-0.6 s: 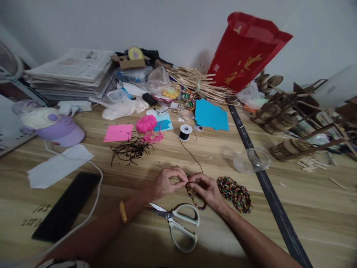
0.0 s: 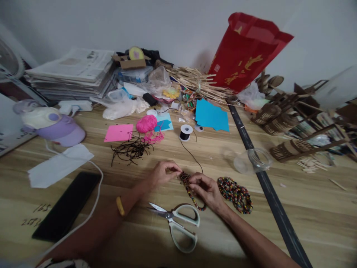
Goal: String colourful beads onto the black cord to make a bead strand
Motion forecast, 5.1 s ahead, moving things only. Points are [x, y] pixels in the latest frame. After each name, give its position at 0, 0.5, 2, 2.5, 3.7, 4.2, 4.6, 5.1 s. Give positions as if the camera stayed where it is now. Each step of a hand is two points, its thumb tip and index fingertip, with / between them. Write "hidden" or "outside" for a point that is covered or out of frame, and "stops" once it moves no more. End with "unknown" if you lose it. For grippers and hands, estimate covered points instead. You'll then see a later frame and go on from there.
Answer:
left hand: [179, 173]/[181, 174] [178, 178]/[179, 179] [180, 184]/[181, 184] [182, 183]/[183, 184] [187, 185]/[186, 186] [188, 189]/[186, 189] [190, 191]/[187, 192] [188, 186]/[184, 187]

